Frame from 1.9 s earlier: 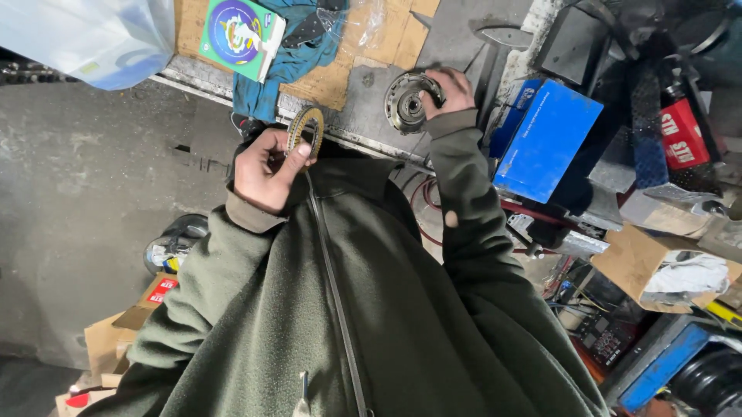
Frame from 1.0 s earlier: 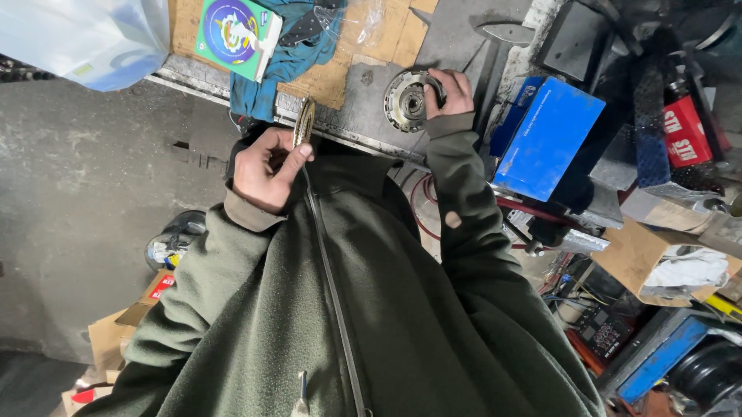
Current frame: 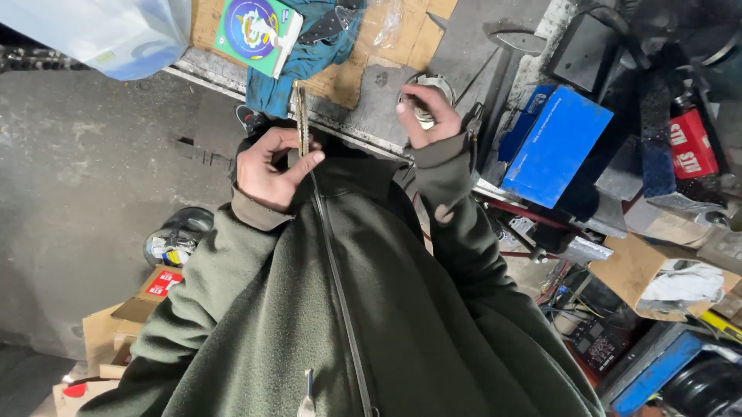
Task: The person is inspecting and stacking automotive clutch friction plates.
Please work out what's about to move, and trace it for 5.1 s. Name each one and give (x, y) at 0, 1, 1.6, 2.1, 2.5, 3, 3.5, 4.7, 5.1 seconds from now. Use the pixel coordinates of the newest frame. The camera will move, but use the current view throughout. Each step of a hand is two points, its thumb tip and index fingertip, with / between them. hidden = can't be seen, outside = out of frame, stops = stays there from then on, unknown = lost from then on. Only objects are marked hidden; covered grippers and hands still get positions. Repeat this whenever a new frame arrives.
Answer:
stack of clutch friction and steel plates: (303, 120) (363, 126) (327, 135) (308, 63) (268, 42) (278, 43) stops
round metal clutch drum: (428, 100) (428, 100) (428, 100) (428, 100) (407, 105) (428, 108) (425, 110) (442, 107) (437, 114)
steel ring plate with outer tabs: hidden hidden hidden hidden hidden hidden hidden (441, 79) (397, 51)
left hand: (318, 155)/(308, 142) (352, 153)/(360, 130) (291, 137)/(308, 131) (290, 46)/(300, 41) (244, 35)/(234, 5) (407, 98)/(414, 72) (399, 66)/(402, 71) (398, 64)/(398, 59) (347, 37)/(343, 35)
right hand: (401, 108)/(405, 90) (344, 145)/(389, 102) (292, 133)/(354, 121) (387, 128)/(414, 116) (429, 113)/(439, 100) (444, 116)/(446, 110) (450, 119)/(456, 110) (447, 121)/(455, 107) (442, 117)/(448, 114)

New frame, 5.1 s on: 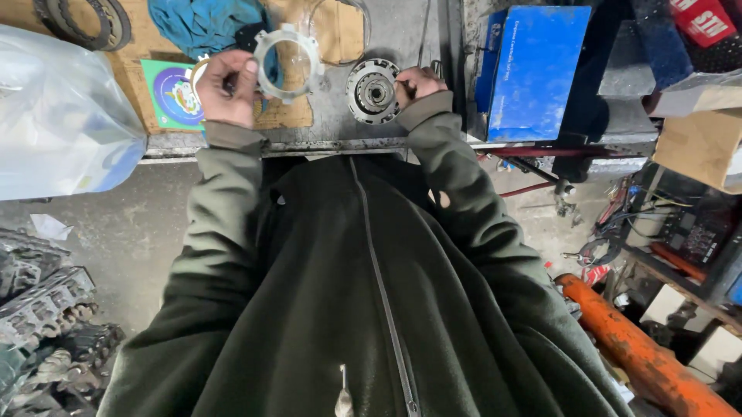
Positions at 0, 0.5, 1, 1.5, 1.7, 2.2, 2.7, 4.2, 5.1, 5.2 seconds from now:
stack of clutch friction and steel plates: (204, 76) (204, 76) (204, 76) (204, 76) (204, 76) (200, 96) (199, 95) (455, 89) (433, 88) (419, 94)
round metal clutch drum: (376, 91) (371, 85) (349, 27) stops
steel ring plate with outer tabs: (286, 64) (171, 70) (77, 66) (203, 3) (189, 4) outside stops
clear oil pump bottle: hidden hidden hidden hidden hidden hidden hidden hidden (544, 87) (518, 95)
left hand: (254, 62)/(253, 60) (131, 78)/(127, 74) (27, 70)/(29, 69) outside outside (165, 95)/(148, 74) (193, 125)/(175, 120) (461, 98)/(449, 83) (421, 83)/(421, 62) (404, 87)/(406, 63)
right hand: (396, 84)/(401, 78) (385, 77)/(391, 71) (309, 38)/(311, 40) (261, 81)/(265, 61) (238, 101)/(246, 89) (212, 96)/(228, 87) (201, 90)/(206, 71) outside (533, 113)/(588, 44) (484, 119)/(547, 35)

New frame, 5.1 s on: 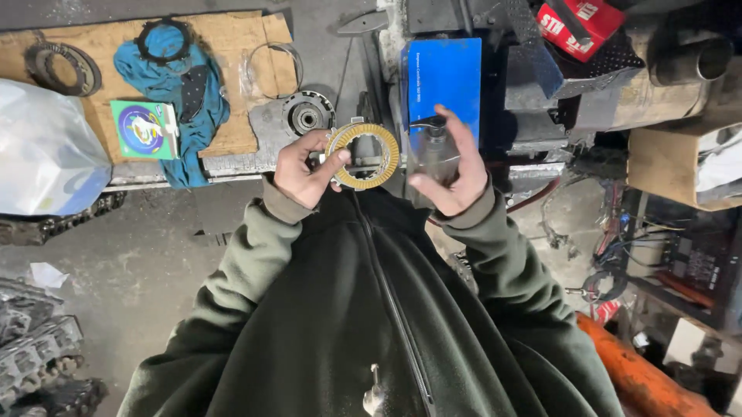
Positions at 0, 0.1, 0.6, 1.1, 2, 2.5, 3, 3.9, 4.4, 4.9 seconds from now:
stack of clutch friction and steel plates: (363, 156) (335, 164) (239, 195) (206, 202) (204, 183) (206, 175) (184, 159) (192, 144) (192, 158) (178, 170)
clear oil pump bottle: (434, 151) (400, 160) (327, 173) (320, 169) (346, 165) (346, 163) (320, 179) (276, 169) (278, 158) (291, 163)
left hand: (344, 155)/(344, 139) (327, 159)/(329, 142) (276, 176)/(286, 157) (259, 176)/(272, 156) (243, 165)/(245, 141) (247, 167)/(244, 140) (233, 153)/(230, 130) (267, 165)/(248, 119) (261, 168)/(252, 130) (250, 167)/(248, 152)
right hand: (432, 170)/(455, 118) (388, 178)/(407, 118) (340, 186)/(310, 150) (332, 184)/(308, 152) (338, 175)/(334, 146) (341, 170)/(335, 146) (323, 186)/(303, 170) (290, 182)/(263, 136) (293, 170)/(261, 120) (309, 177)/(270, 131)

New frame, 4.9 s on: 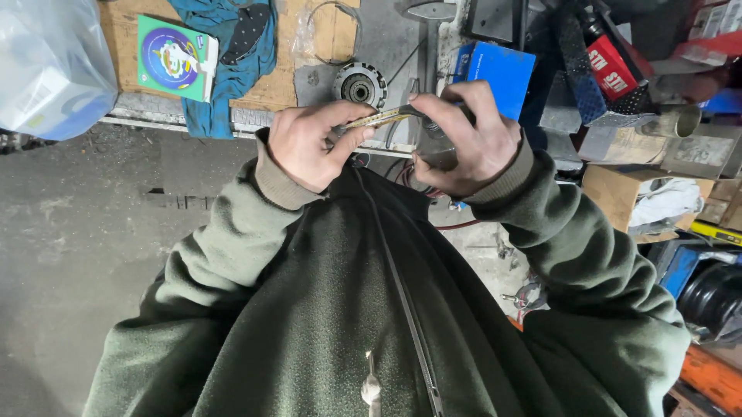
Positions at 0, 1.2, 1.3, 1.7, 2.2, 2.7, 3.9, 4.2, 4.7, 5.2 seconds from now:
stack of clutch friction and steel plates: (383, 117) (399, 134) (401, 134) (403, 138) (399, 142) (391, 141) (357, 132) (379, 124) (395, 124) (408, 125)
clear oil pump bottle: (441, 137) (452, 137) (458, 138) (459, 140) (459, 145) (461, 140) (417, 58) stops
left hand: (371, 131)/(368, 115) (400, 140)/(403, 111) (398, 141)/(396, 116) (394, 141)/(384, 124) (386, 142)/(377, 119) (370, 132)/(369, 113) (341, 135)/(340, 124) (359, 127)/(365, 118) (405, 151)/(408, 131) (427, 167)/(418, 90)
right hand: (423, 155)/(422, 99) (438, 154)/(438, 101) (443, 155)/(447, 100) (444, 155)/(446, 105) (444, 157)/(455, 114) (444, 151)/(450, 105) (359, 159)/(396, 103) (362, 154)/(396, 95) (415, 126)/(393, 103) (428, 134)/(395, 112)

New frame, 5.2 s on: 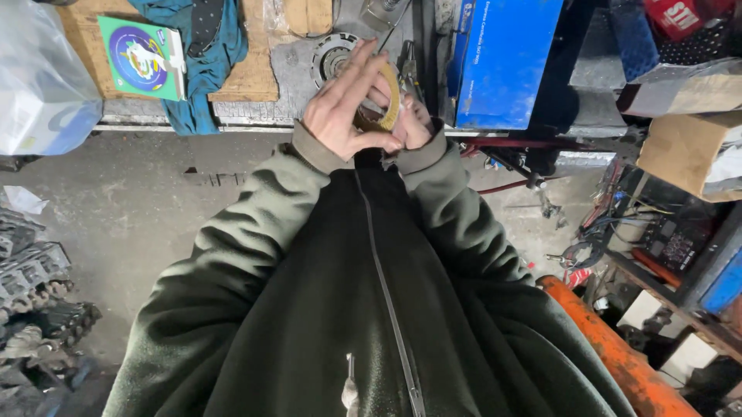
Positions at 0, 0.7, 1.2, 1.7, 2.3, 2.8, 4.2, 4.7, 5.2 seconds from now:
stack of clutch friction and steel plates: (380, 96) (354, 110) (333, 101) (338, 110) (367, 133) (353, 135) (361, 124) (368, 117) (370, 116)
left hand: (402, 148)/(381, 54) (310, 68)/(370, 73) (258, 71)/(355, 60) (280, 84)/(355, 74) (317, 103)/(383, 102) (312, 102)/(388, 104) (335, 114)/(350, 108) (335, 111)/(366, 114) (346, 112)/(362, 121)
right hand: (408, 104)/(372, 77) (340, 158)/(357, 83) (366, 152)/(361, 134) (349, 147)/(368, 73) (372, 126)/(388, 52) (381, 120)/(378, 113) (385, 124)/(376, 113) (386, 105)/(383, 85) (384, 102)/(389, 77)

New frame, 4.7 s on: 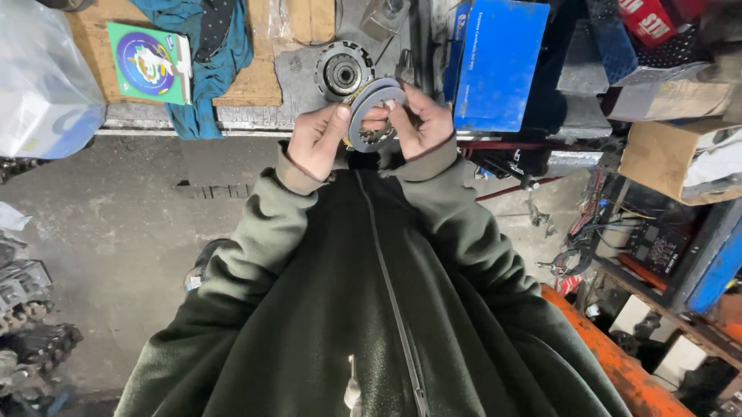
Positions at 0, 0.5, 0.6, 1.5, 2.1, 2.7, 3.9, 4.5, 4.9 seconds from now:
stack of clutch friction and steel plates: (376, 115) (376, 116) (390, 106) (412, 103) (380, 107) (370, 117) (369, 119) (374, 109) (356, 79)
left hand: (347, 107)/(374, 111) (354, 110)/(367, 120) (375, 143)/(381, 119) (291, 100)/(292, 90) (336, 95)/(337, 84) (331, 96)/(336, 120) (352, 110)/(360, 95) (343, 111)/(347, 101) (340, 99)/(335, 80)
right hand: (392, 104)/(388, 85) (389, 102)/(393, 79) (398, 98)/(400, 75) (430, 102)/(417, 103) (424, 112)/(401, 102) (394, 109)/(378, 101) (393, 109)/(388, 103) (415, 95)/(406, 84) (354, 122)/(355, 87)

